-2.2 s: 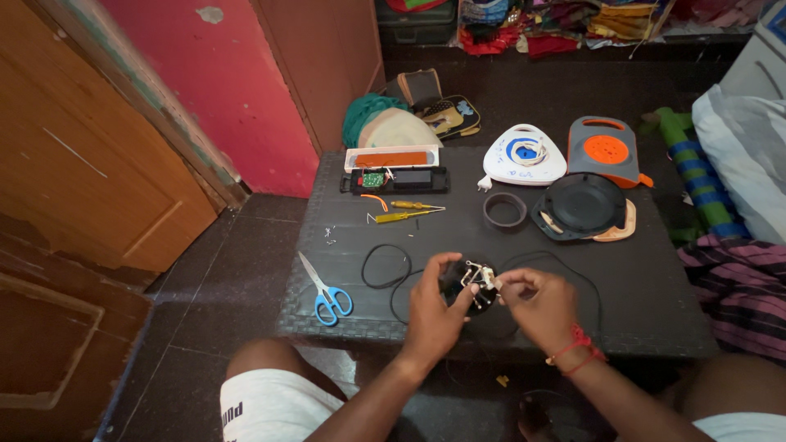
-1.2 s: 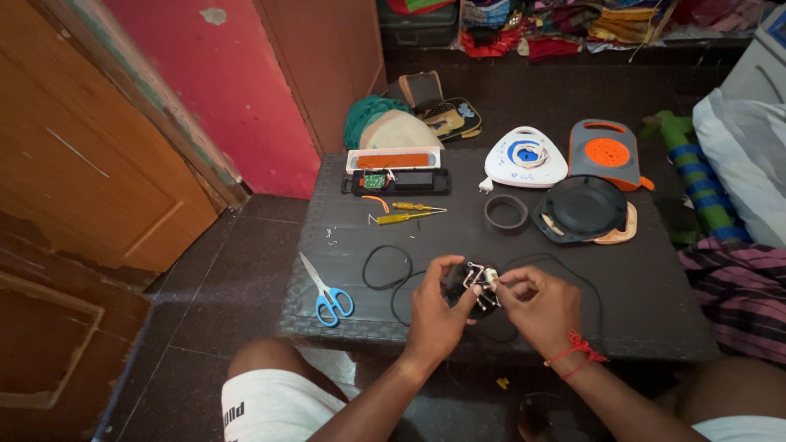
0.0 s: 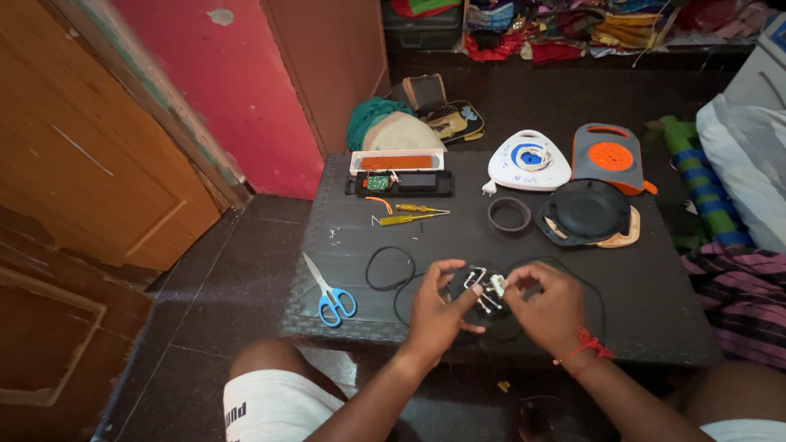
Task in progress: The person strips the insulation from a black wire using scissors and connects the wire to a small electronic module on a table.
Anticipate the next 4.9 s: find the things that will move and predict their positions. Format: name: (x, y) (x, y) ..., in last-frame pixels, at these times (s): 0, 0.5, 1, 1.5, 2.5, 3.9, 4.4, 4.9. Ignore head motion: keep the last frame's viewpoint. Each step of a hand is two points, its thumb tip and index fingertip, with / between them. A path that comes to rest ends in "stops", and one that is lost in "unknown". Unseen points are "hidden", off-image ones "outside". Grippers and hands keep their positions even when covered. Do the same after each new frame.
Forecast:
right hand: (508, 285)/(510, 281) (508, 285)/(507, 276) (506, 283)/(504, 277) (494, 295)/(494, 269) (503, 284)/(502, 283) (504, 290)/(497, 278) (497, 292)/(497, 280) (505, 286)/(501, 282)

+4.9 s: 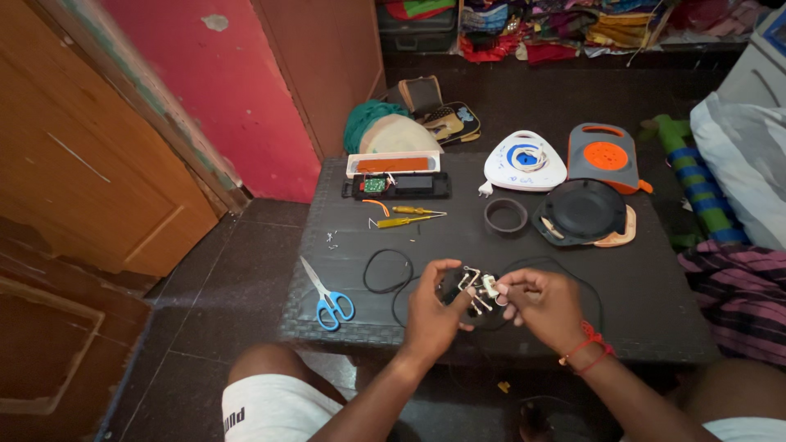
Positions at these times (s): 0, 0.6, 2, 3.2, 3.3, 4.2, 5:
left hand: (474, 290)/(462, 262) (469, 289)/(458, 262) (475, 291)/(462, 261) (474, 295)/(462, 264) (473, 295)/(461, 265) (467, 302)/(463, 272) (450, 276)/(449, 261)
right hand: (502, 289)/(498, 285) (506, 290)/(500, 277) (507, 286)/(503, 283) (503, 300)/(502, 292) (503, 300)/(501, 292) (501, 290)/(505, 271) (495, 303)/(487, 291)

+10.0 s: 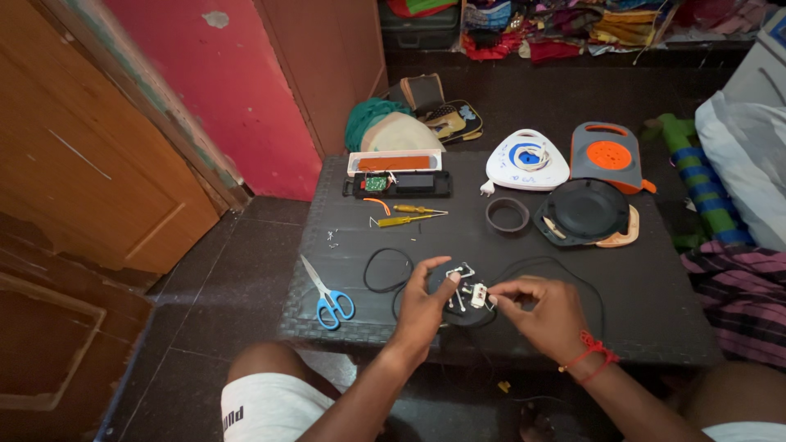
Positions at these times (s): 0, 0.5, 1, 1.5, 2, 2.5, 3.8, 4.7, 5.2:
left hand: (456, 277)/(451, 260) (460, 280)/(455, 262) (465, 283)/(458, 263) (467, 286)/(463, 265) (471, 288)/(466, 266) stops
right hand: (493, 301)/(490, 293) (497, 303)/(492, 294) (495, 301)/(493, 290) (490, 311)/(481, 291) (493, 310)/(486, 300) (494, 314)/(485, 296) (495, 319)/(491, 302) (500, 308)/(498, 301) (492, 315)/(486, 300)

